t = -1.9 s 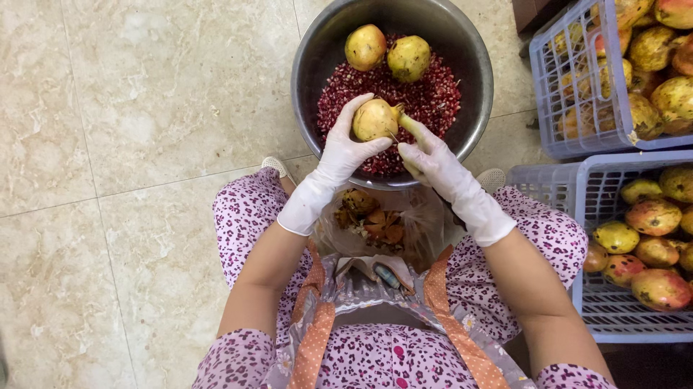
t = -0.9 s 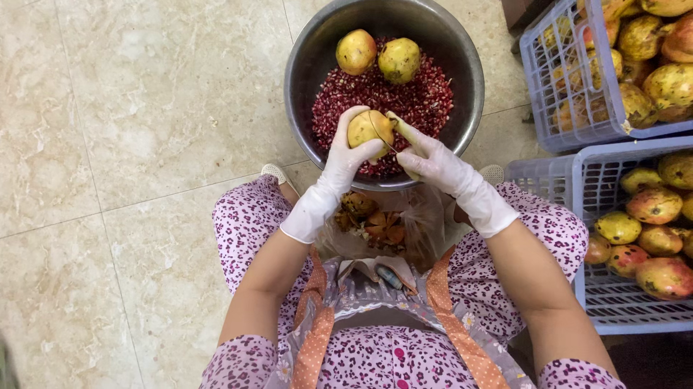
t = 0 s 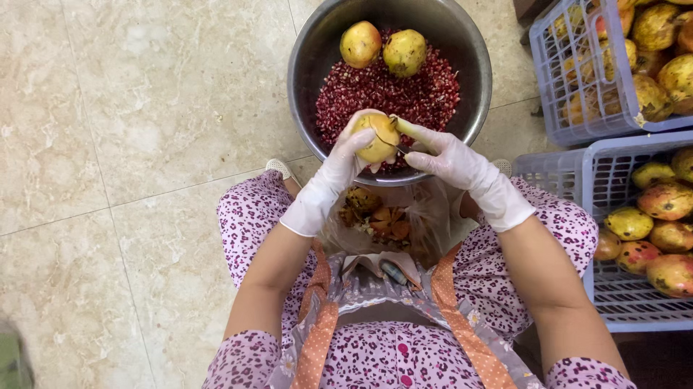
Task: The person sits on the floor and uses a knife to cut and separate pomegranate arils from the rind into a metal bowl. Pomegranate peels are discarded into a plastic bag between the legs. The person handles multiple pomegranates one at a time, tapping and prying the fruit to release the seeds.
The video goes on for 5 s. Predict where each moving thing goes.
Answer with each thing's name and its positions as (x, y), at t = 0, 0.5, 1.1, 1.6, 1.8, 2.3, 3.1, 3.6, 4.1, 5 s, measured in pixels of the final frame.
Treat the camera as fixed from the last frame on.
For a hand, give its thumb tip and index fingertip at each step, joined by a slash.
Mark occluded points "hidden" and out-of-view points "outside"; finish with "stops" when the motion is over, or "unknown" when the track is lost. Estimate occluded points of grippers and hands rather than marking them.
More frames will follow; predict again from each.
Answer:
yellow pomegranate: (376, 137) (376, 132) (363, 131) (385, 149) (374, 137) (343, 111) (367, 117) (363, 123) (367, 119) (365, 112)
black-handled knife: (412, 155) (427, 189) (436, 169) (425, 174) (440, 167) (431, 177) (415, 193) (417, 192) (418, 192) (424, 190)
pomegranate crown cap: hidden (391, 108) (412, 97) (396, 104) (423, 90) (365, 208) hidden hidden hidden hidden
left hand: (368, 130)/(380, 115) (372, 122)/(377, 109) (361, 156)/(370, 102) (380, 172)/(393, 116) (374, 161)/(375, 116) (333, 104)/(338, 87) (374, 113)/(361, 94) (345, 98)/(381, 117) (366, 112)/(355, 99) (353, 102)/(354, 98)
right hand: (406, 161)/(398, 120) (400, 133)/(398, 109) (437, 107)/(422, 123) (417, 117)/(400, 120) (425, 111)/(425, 92) (382, 221)/(364, 202) (384, 149)/(383, 124) (393, 151)/(393, 113) (387, 150)/(387, 115) (390, 153)/(387, 120)

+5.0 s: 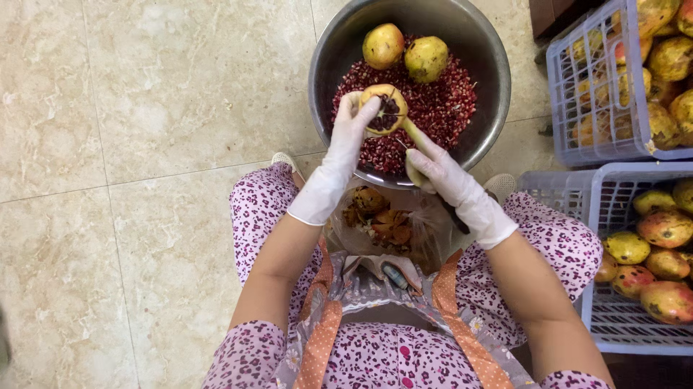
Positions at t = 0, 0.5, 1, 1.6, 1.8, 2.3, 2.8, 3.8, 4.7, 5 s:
yellow pomegranate: (383, 109) (382, 116) (379, 108) (384, 112) (380, 115) (385, 114) (387, 112) (407, 113) (397, 100) (403, 102)
black-handled knife: (437, 191) (433, 186) (434, 187) (435, 189) (439, 185) (451, 192) (433, 194) (420, 175) (449, 168) (465, 125)
left hand: (372, 98)/(372, 94) (388, 110)/(378, 94) (368, 97)/(380, 97) (385, 107)/(380, 91) (375, 101)/(381, 96) (371, 100)/(382, 101) (395, 116)/(377, 95) (401, 120)/(390, 103) (390, 106)/(393, 82) (401, 110)/(396, 90)
right hand: (407, 152)/(404, 119) (397, 149)/(402, 109) (404, 151)/(406, 116) (404, 145)/(403, 114) (401, 149)/(404, 108) (413, 142)/(414, 114) (404, 146)/(401, 121) (418, 102)/(404, 104) (442, 98)/(439, 92) (465, 112)/(455, 105)

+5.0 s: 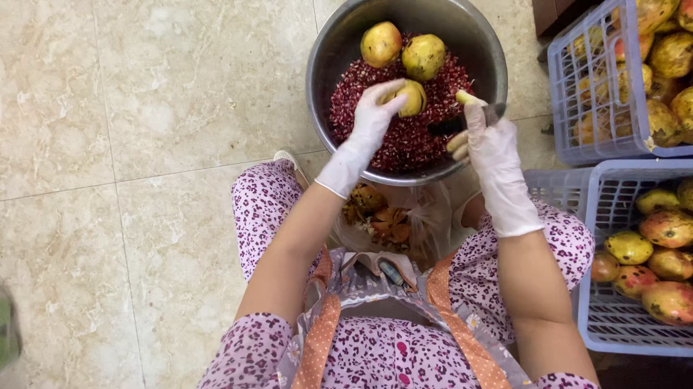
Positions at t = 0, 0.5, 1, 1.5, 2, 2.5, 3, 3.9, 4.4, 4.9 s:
yellow pomegranate: (406, 98) (410, 109) (420, 103) (425, 96) (427, 100) (426, 99) (402, 107) (400, 104) (400, 102) (398, 97)
black-handled knife: (468, 121) (436, 122) (442, 124) (460, 119) (467, 119) (461, 120) (411, 132) (405, 137) (402, 137) (421, 125)
left hand: (404, 106)/(399, 86) (413, 115)/(409, 114) (409, 97)/(422, 97) (416, 96)/(427, 94) (418, 97)/(427, 99) (421, 94)/(421, 99) (385, 89)/(399, 90) (391, 98)/(404, 92) (389, 95)/(401, 92) (398, 92)/(401, 91)
right hand: (468, 107)/(458, 101) (431, 146)/(441, 117) (432, 156)/(424, 155) (441, 152)/(428, 152) (444, 152)/(429, 152) (453, 143)/(439, 143) (417, 155)/(406, 160) (416, 163)/(405, 167) (415, 167)/(403, 168) (433, 150)/(418, 151)

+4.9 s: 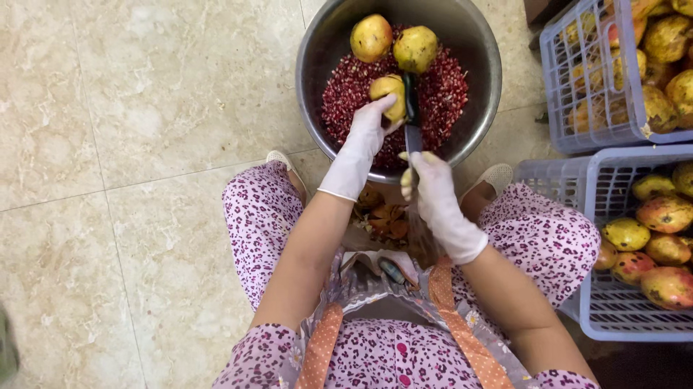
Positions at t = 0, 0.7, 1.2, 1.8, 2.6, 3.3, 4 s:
black-handled knife: (413, 126) (403, 126) (418, 124) (403, 137) (406, 125) (404, 128) (395, 137)
left hand: (389, 92)/(392, 91) (379, 107)/(388, 100) (381, 95)/(394, 94) (383, 103)/(393, 99) (388, 95)/(396, 96) (380, 101)/(391, 98) (380, 98)/(390, 95)
right hand: (426, 151)/(411, 153) (411, 154)/(400, 160) (407, 166)/(398, 171) (413, 164)/(400, 168) (427, 152)/(412, 153) (411, 161)/(399, 167) (409, 168)/(397, 172)

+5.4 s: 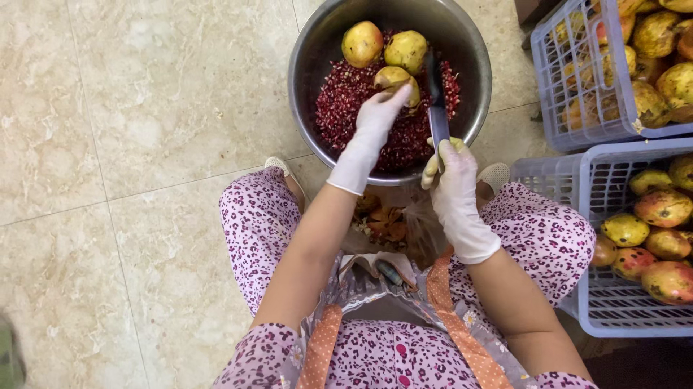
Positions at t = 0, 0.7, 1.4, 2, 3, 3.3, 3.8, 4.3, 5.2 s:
yellow pomegranate: (396, 86) (410, 85) (384, 114) (379, 105) (382, 98) (387, 97) (391, 107) (397, 95) (369, 101)
black-handled knife: (436, 107) (475, 98) (404, 122) (401, 122) (415, 120) (399, 129) (419, 121) (401, 128) (541, 118)
left hand: (406, 89)/(397, 96) (422, 108)/(415, 91) (367, 103)/(391, 96) (362, 94)/(384, 88) (365, 95)/(378, 88) (372, 102)/(382, 100) (385, 117)/(378, 108) (390, 112)/(369, 55) (363, 105)/(373, 92)
right hand: (444, 142)/(431, 144) (485, 130)/(468, 131) (411, 159)/(401, 162) (400, 166)/(393, 171) (405, 166)/(395, 176) (407, 166)/(396, 177) (424, 154)/(412, 163) (421, 157)/(409, 166) (454, 132)/(456, 127)

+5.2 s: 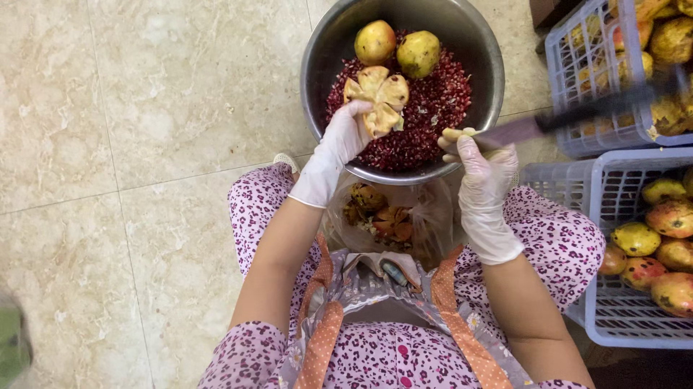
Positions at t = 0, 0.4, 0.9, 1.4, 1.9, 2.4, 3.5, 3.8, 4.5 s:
yellow pomegranate: (377, 99) (384, 122) (380, 122) (381, 123) (385, 131) (387, 131) (392, 143) (398, 145) (398, 157)
black-handled knife: (552, 121) (496, 158) (473, 142) (489, 138) (479, 131) (472, 128) (477, 130) (507, 117) (456, 144)
left hand: (370, 103)/(381, 91) (387, 116)/(385, 107) (383, 116)/(373, 107) (382, 119)/(375, 115) (390, 126)/(386, 115) (391, 128)/(387, 114) (399, 131)/(402, 124) (397, 126)/(399, 121) (397, 125)/(403, 139)
right hand: (462, 133)/(465, 128) (432, 132)/(436, 125) (416, 128)/(417, 122) (422, 126)/(421, 117) (427, 117)/(426, 109) (426, 117)/(428, 109) (428, 119)/(422, 114) (457, 107)/(450, 104) (410, 135)/(412, 124)

